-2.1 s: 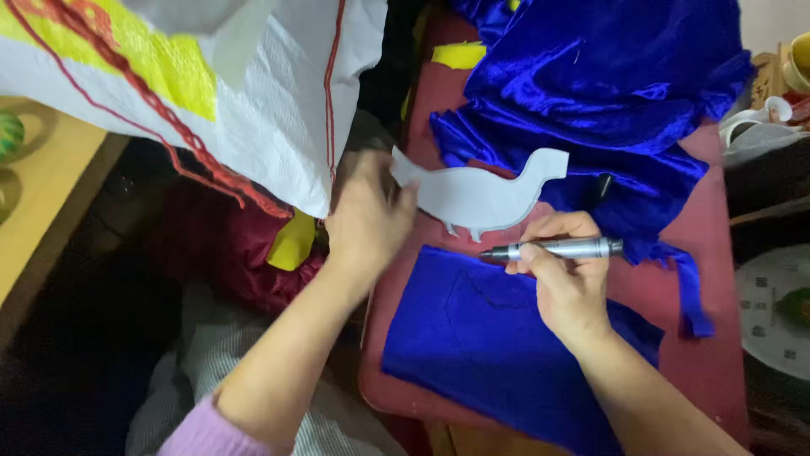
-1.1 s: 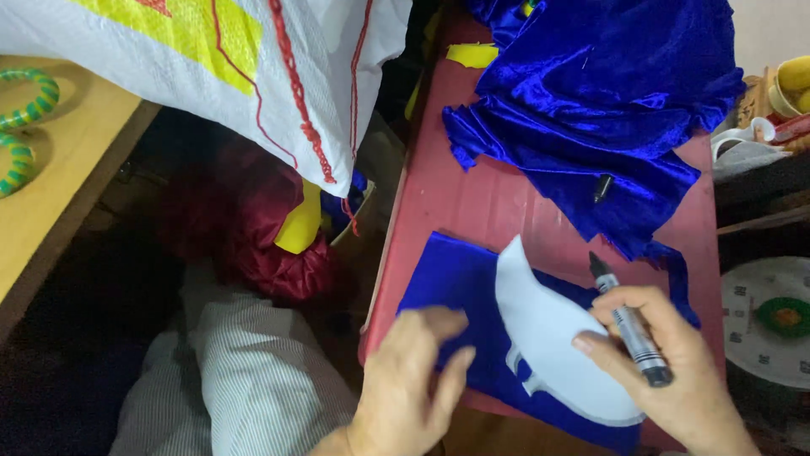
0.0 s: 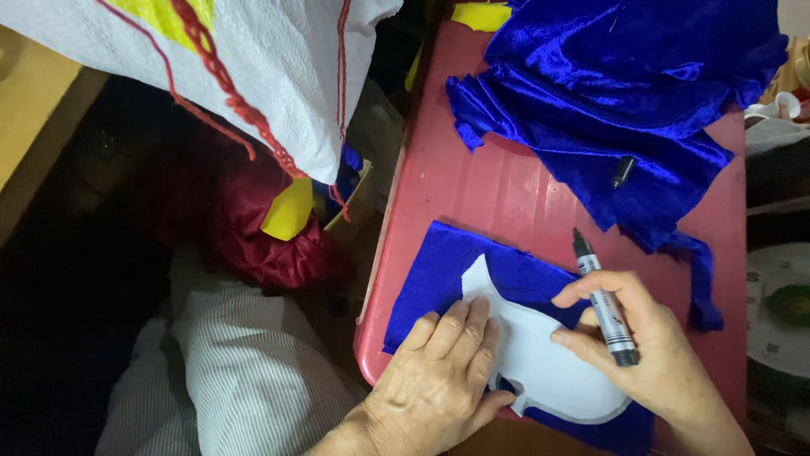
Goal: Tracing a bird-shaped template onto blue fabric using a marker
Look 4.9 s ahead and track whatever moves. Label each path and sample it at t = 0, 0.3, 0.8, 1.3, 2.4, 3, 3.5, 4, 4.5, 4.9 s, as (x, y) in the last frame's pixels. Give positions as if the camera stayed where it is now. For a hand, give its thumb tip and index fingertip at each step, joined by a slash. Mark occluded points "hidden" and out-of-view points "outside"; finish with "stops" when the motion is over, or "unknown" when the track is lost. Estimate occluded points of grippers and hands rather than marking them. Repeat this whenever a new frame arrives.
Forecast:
silver and black marker: (605, 301) (609, 295) (610, 303) (610, 304) (610, 298) (611, 296) (607, 313) (541, 250) (527, 259) (520, 270)
white bird-shaped paper template: (548, 361) (545, 348) (541, 350) (541, 350) (539, 348) (536, 346) (532, 349) (541, 350) (537, 354) (535, 359)
left hand: (513, 396)/(494, 325) (516, 409)/(492, 327) (526, 406)/(492, 317) (519, 402)/(495, 321) (527, 404)/(492, 326) (524, 407)/(488, 327) (518, 406)/(492, 346) (522, 399)/(491, 326) (520, 406)/(490, 334) (498, 415)/(475, 339)
right hand: (556, 340)/(567, 302) (563, 323)/(573, 293) (562, 333)/(577, 301) (566, 337)/(577, 301) (566, 329)/(584, 290) (561, 329)/(585, 291) (557, 330)/(569, 295) (510, 260)/(503, 236) (497, 266)/(511, 244) (488, 280)/(507, 265)

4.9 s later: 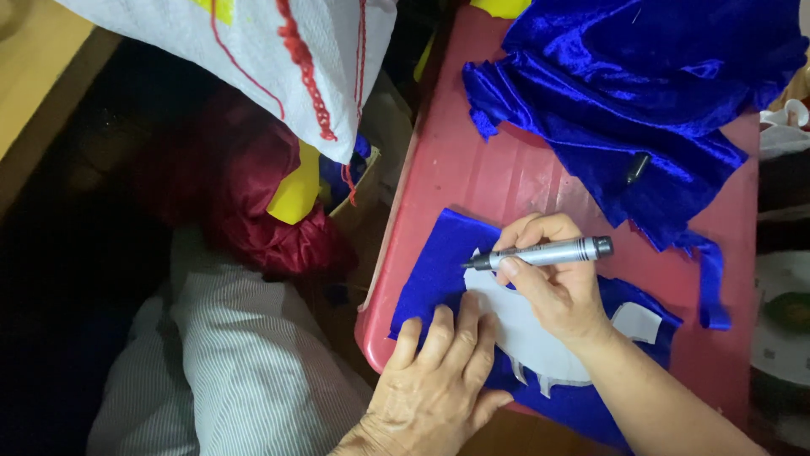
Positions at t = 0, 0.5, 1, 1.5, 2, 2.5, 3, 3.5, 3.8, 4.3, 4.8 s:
silver and black marker: (539, 255) (538, 267) (537, 268) (549, 257) (559, 249) (592, 237) (585, 242) (543, 257) (540, 258) (549, 257) (553, 253)
left hand: (507, 399)/(488, 323) (505, 398)/(489, 322) (505, 387)/(493, 325) (445, 288)/(429, 277) (465, 288)/(456, 257) (472, 284)/(488, 271) (504, 329)/(519, 302) (503, 325)/(507, 324) (504, 341)/(503, 341) stops
right hand: (506, 263)/(525, 249) (500, 274)/(518, 260) (496, 275)/(514, 264) (513, 260)/(534, 253) (527, 245)/(544, 240) (568, 229)/(581, 222) (555, 235)/(571, 225) (508, 260)/(536, 250) (506, 260)/(529, 250) (510, 253)/(540, 247) (517, 248)/(547, 242)

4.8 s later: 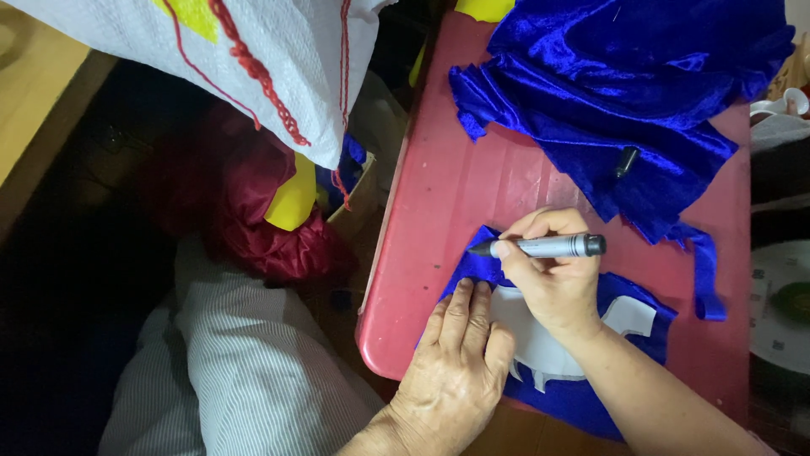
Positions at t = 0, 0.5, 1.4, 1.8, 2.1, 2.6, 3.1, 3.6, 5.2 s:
silver and black marker: (538, 247) (538, 247) (527, 264) (542, 246) (529, 256) (532, 256) (545, 242) (565, 230) (560, 235)
left hand: (495, 338)/(492, 336) (494, 337)/(491, 338) (496, 337)/(492, 330) (497, 337)/(492, 337) (499, 336)/(492, 336) (498, 336)/(490, 337) (499, 333)/(493, 335) (488, 316)/(495, 310) (443, 241)/(434, 213)
right hand: (503, 244)/(531, 237) (501, 241)/(529, 236) (495, 263)/(516, 259) (505, 241)/(532, 234) (492, 254)/(519, 249) (494, 254)/(519, 250) (508, 237)/(535, 235) (536, 221)/(565, 222) (526, 226)/(553, 226)

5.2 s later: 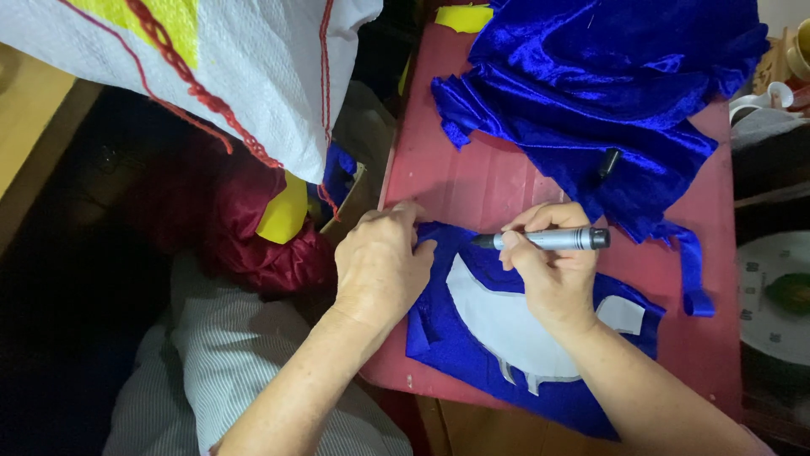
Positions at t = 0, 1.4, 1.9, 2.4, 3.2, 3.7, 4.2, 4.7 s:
small rectangular blue fabric piece: (516, 334) (537, 324) (537, 324) (537, 324) (527, 322) (532, 326) stops
left hand: (428, 250)/(418, 223) (451, 158)/(448, 148) unknown

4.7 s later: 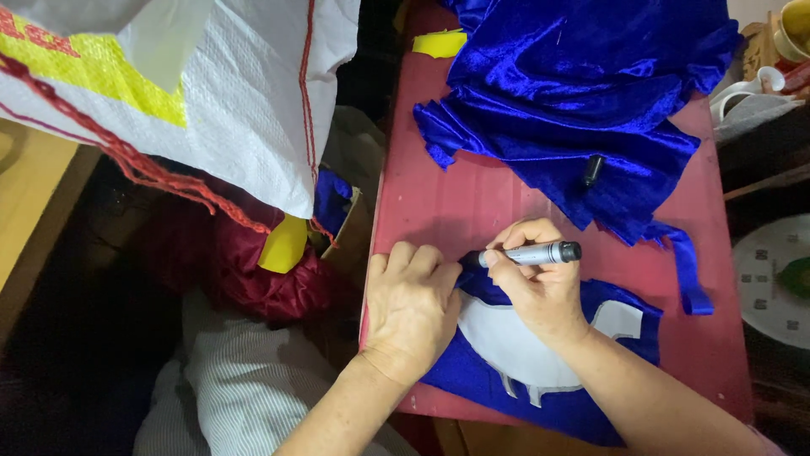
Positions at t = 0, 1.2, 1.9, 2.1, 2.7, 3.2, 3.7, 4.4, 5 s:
silver and black marker: (521, 255) (520, 260) (516, 259) (521, 256) (512, 269) (496, 274) (494, 277) (496, 271) (501, 270)
left hand: (452, 291)/(453, 282) (444, 287)/(448, 286) (443, 288)/(450, 286) (449, 288)/(451, 289) (397, 293)/(396, 280) (397, 334)/(386, 341) (409, 336)/(410, 327) (426, 364)/(410, 317) (483, 380)/(473, 343)
right hand: (493, 251)/(512, 250) (486, 257)/(506, 254) (485, 256)/(505, 255) (486, 256)/(507, 252) (486, 276)/(503, 264) (468, 291)/(480, 273) (468, 290)/(480, 275) (470, 285)/(483, 269) (470, 278)/(484, 267)

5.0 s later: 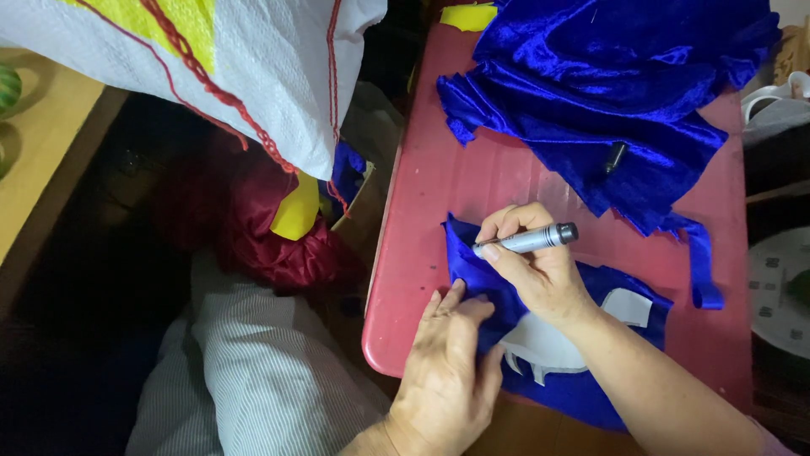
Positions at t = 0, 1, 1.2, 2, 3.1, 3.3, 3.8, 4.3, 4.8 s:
silver and black marker: (523, 242) (510, 257) (509, 258) (510, 256) (509, 261) (513, 255) (516, 253) (552, 211) (554, 209)
small rectangular blue fabric piece: (538, 327) (538, 331) (539, 331) (540, 330) (541, 330) (540, 329) (543, 329) (548, 326) (555, 326)
left hand: (496, 347)/(489, 311) (496, 348)/(499, 344) (499, 348)/(502, 344) (524, 376)/(503, 349) (531, 387)/(506, 348) (532, 386)/(503, 348) (532, 384)/(506, 348) (513, 316)/(516, 283) (482, 328)/(498, 292)
right hand: (490, 248)/(505, 238) (481, 268)/(496, 256) (479, 267)/(495, 256) (478, 266)/(495, 255) (481, 264)/(495, 255) (483, 261)/(499, 250) (489, 254)/(506, 248) (527, 211)/(531, 184) (531, 211)/(534, 183)

